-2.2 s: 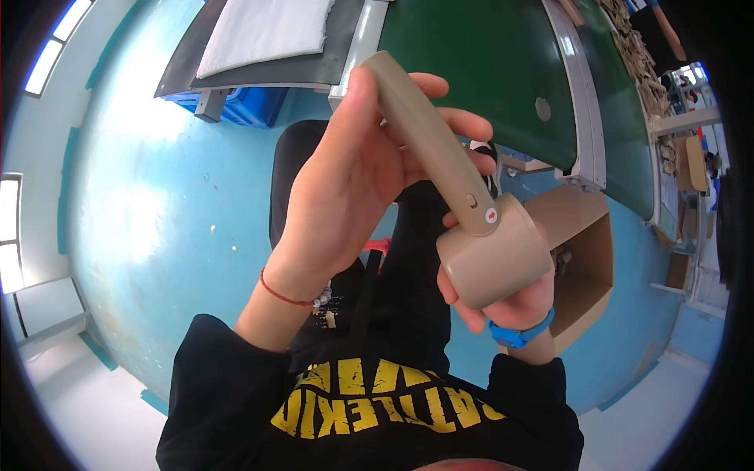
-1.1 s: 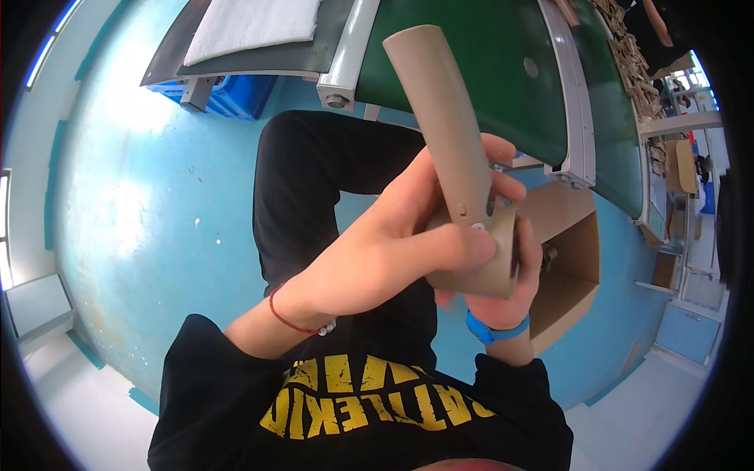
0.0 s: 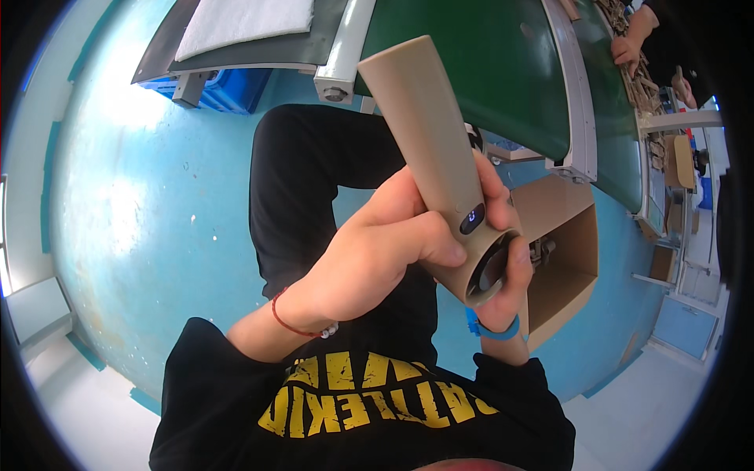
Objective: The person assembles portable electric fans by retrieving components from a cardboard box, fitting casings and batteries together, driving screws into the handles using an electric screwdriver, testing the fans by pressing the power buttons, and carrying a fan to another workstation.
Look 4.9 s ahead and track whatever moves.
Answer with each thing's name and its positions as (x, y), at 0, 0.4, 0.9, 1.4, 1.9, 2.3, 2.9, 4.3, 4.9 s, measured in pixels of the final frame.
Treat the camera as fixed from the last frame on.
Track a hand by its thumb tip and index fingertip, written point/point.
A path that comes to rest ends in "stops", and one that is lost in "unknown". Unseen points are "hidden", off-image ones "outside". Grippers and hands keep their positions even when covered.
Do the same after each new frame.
beige handheld fan: (450, 188) (443, 188) (436, 183) (428, 184) (408, 185) (406, 188) (428, 195) (425, 210) (425, 204)
small round white and red sticker: hidden hidden hidden (438, 220) (430, 225) (423, 229) (453, 227) hidden hidden
left hand: (448, 259)/(491, 185) (437, 255)/(480, 185) (432, 245)/(472, 182) (418, 236)/(457, 159) (418, 238)/(443, 173) (411, 241)/(440, 170) (446, 244)/(438, 161) (421, 250)/(421, 182) (410, 250)/(415, 188)
right hand: (526, 247)/(466, 201) (516, 241)/(460, 204) (504, 233)/(458, 200) (503, 207)/(454, 184) (478, 222)/(452, 190) (479, 221)/(456, 197) (470, 240)/(472, 216) (437, 244)/(445, 233) (433, 233)/(440, 219)

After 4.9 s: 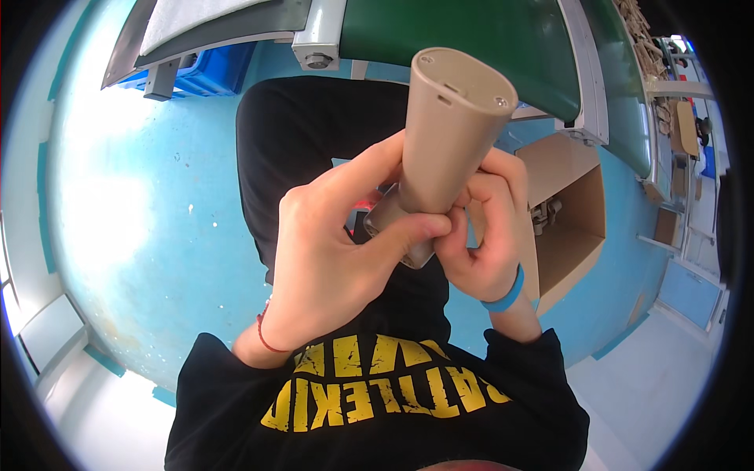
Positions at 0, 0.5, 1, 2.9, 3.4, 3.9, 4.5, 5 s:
beige handheld fan: (436, 177) (417, 175) (357, 160) (686, 366) hidden hidden hidden (607, 459)
left hand: (421, 230)/(424, 159) (424, 214)/(415, 148) (391, 195)/(376, 137) (332, 151)/(344, 131) (305, 129)/(305, 104) (305, 128)/(306, 105) (301, 124)/(302, 101) (359, 175)/(376, 147)
right hand: (446, 208)/(453, 193) (419, 208)/(444, 195) (521, 184)/(506, 203) (638, 410)/(630, 410) unknown

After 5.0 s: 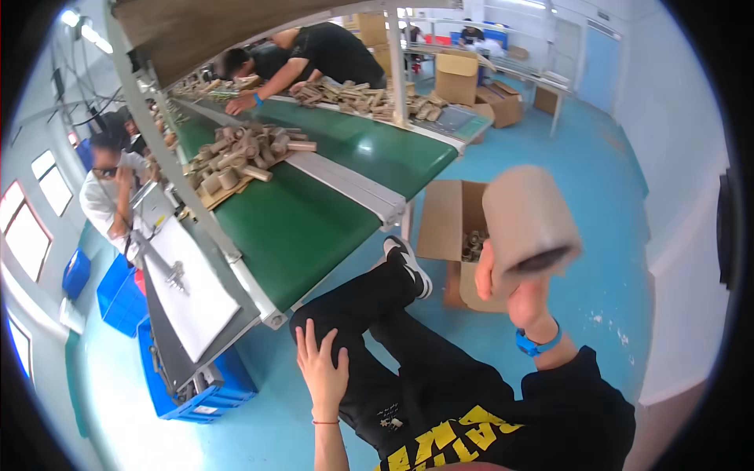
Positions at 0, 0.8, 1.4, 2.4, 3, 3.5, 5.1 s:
beige handheld fan: (524, 241) (642, 274) (697, 184) (695, 94) (602, 34) (555, 22) (357, 5)
left hand: (341, 352)/(333, 334) (364, 370)/(358, 341) (416, 332)/(398, 320) (565, 270)/(560, 275) (559, 239)/(561, 247) (504, 175)/(506, 181) (358, 108)/(359, 113)
right hand: (537, 249)/(480, 228) (641, 321)/(635, 309) unknown

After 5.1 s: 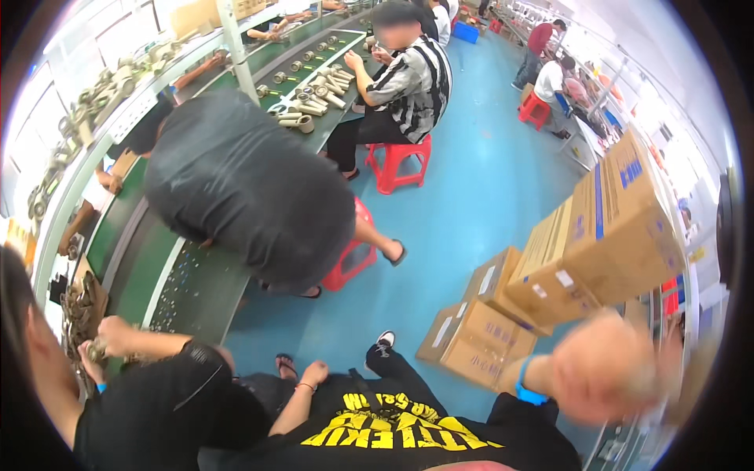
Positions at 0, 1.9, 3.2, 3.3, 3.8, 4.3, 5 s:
beige handheld fan: (642, 353) (354, 66) hidden hidden hidden hidden hidden
left hand: (326, 366)/(325, 367) (417, 228)/(416, 232) (476, 315)/(473, 310) (464, 328)/(462, 324) (349, 464)/(350, 458) outside unknown
right hand: (638, 384)/(630, 389) (351, 79)/(354, 75) (376, 344)/(373, 334) (370, 379)/(366, 369) (295, 449)/(293, 445) (244, 456)/(246, 447) outside

